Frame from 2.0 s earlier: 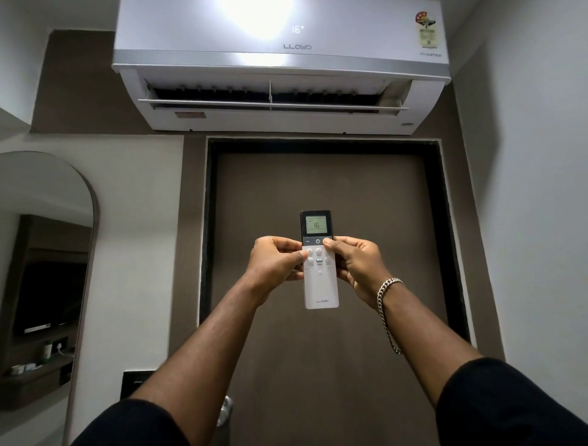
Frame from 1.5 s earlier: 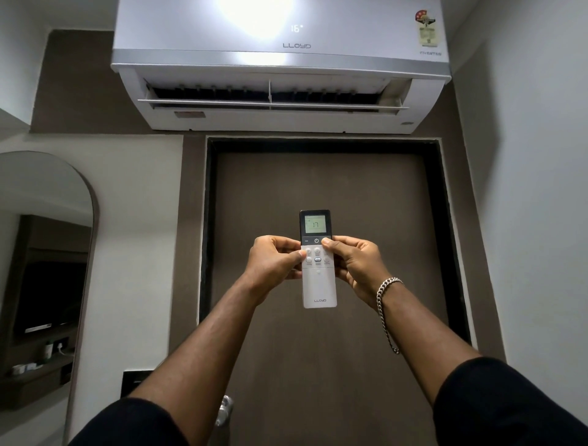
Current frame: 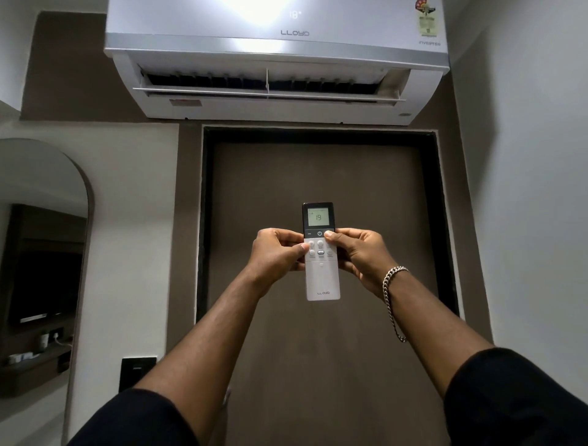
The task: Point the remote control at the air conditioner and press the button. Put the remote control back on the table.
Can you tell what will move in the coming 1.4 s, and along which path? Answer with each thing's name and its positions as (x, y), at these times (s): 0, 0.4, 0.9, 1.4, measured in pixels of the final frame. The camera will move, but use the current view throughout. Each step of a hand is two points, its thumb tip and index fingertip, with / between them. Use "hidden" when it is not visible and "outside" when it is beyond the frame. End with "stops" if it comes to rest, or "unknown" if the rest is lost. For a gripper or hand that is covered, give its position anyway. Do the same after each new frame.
white and black remote control: (321, 251) (373, 352) outside hidden
left hand: (310, 248)/(306, 245) (364, 360)/(363, 356) outside outside
right hand: (328, 239)/(327, 239) (385, 355)/(390, 358) outside unknown

